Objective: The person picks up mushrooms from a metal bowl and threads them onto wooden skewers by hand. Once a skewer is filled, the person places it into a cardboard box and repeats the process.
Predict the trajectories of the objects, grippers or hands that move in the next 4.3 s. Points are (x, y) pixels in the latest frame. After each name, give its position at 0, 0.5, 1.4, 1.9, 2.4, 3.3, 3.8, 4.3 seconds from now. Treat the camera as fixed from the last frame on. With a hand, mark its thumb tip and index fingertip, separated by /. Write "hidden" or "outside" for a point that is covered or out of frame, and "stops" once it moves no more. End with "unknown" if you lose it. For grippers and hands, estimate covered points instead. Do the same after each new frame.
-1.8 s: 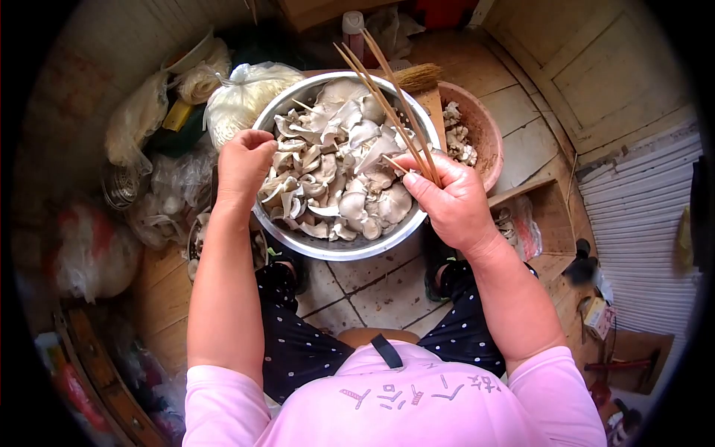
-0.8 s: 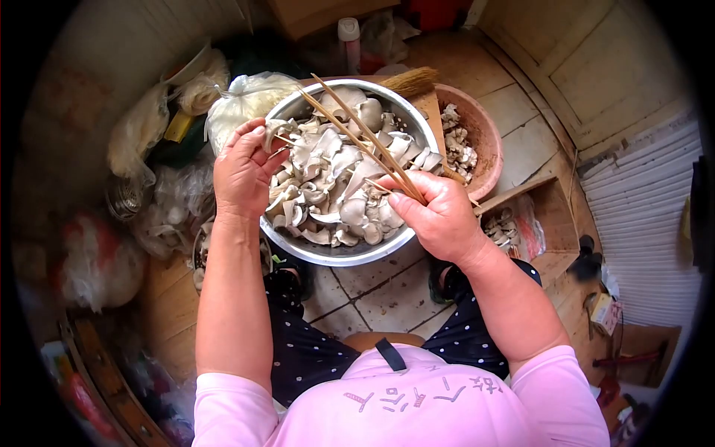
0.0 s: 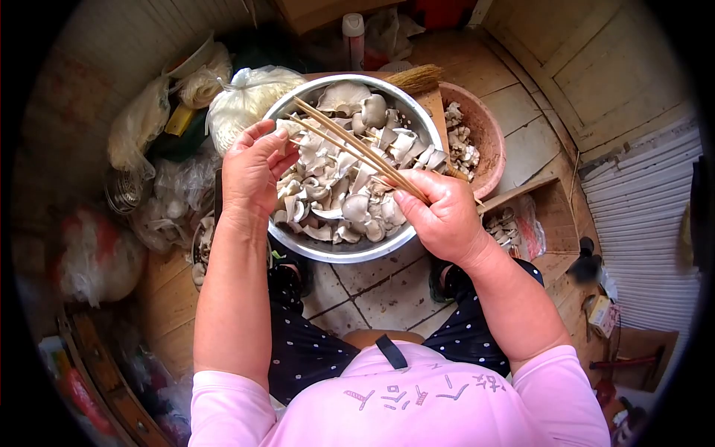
bunch of bare wooden skewers: (360, 150) (371, 141) (458, 119) (443, 137) (447, 131) (404, 191) (410, 189) (375, 165)
single skewer of oyster mushrooms: (337, 161) (341, 159) (405, 142) hidden hidden hidden hidden hidden
bunch of mushroom skewers: (411, 149) (411, 149) (411, 149) (416, 166) (418, 165) (421, 167) (421, 161) (420, 149)
small oyster mushroom piece: (285, 130) (300, 135) hidden hidden hidden hidden hidden hidden
left hand: (281, 130)/(272, 122) (295, 138)/(287, 131) (322, 132)/(317, 124) (395, 186)/(397, 143) (401, 190)/(401, 147) (402, 169)/(406, 150) (407, 171)/(409, 149) (346, 128)/(354, 113)
right hand: (401, 195)/(390, 179) (404, 194)/(392, 181) (466, 177)/(454, 165) (461, 185)/(454, 178) (476, 173)/(473, 164) (438, 197)/(446, 188) (452, 188)/(455, 182) (452, 187)/(444, 187)

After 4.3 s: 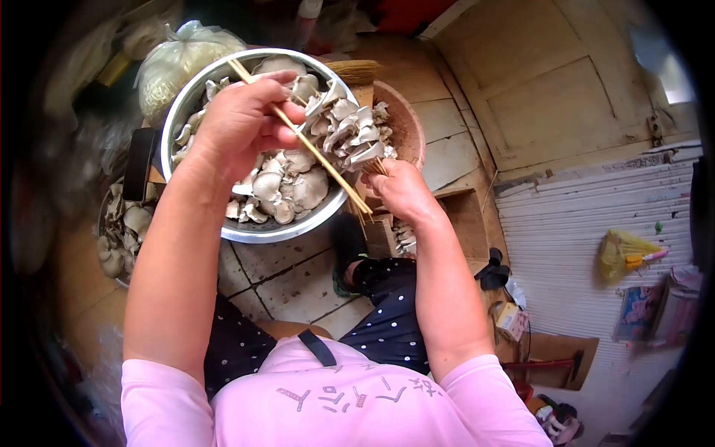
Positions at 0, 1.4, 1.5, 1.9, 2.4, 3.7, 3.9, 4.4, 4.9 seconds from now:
bunch of bare wooden skewers: (302, 137) (289, 160) (285, 157) (287, 152) (284, 149) (282, 155) (289, 154) (308, 169) (315, 164)
bunch of mushroom skewers: (349, 132) (436, 229) (433, 231) (429, 229) (428, 233) (428, 223) (427, 223) (437, 223) hidden
left hand: (283, 92)/(293, 82) (301, 108)/(292, 88) (298, 107)/(289, 89) (302, 101)/(293, 85) (303, 99)/(291, 85) (296, 103)/(293, 93) (302, 104)/(301, 95) (311, 116)/(313, 108) (314, 132)/(322, 127)
right hand: (372, 177)/(363, 176) (437, 248)/(437, 251) (436, 250)/(435, 253) (439, 245)/(434, 251) (435, 248)/(431, 254) (431, 222)/(435, 227) (430, 222)/(433, 227) (445, 229)/(445, 230) (392, 206)/(385, 185)

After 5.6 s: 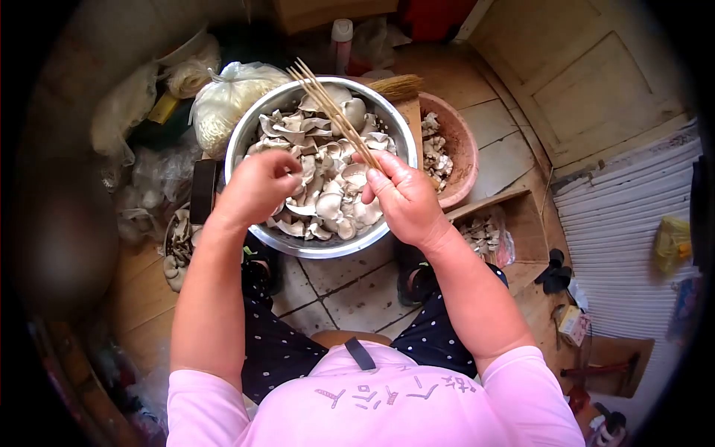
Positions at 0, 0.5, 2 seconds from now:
bunch of bare wooden skewers: (341, 121) (347, 129) (363, 133)
left hand: (297, 183)/(296, 173) (303, 212)/(299, 205) (259, 120)/(266, 123)
right hand: (371, 174)/(355, 163) (379, 184)/(365, 180) (379, 187)/(380, 191)

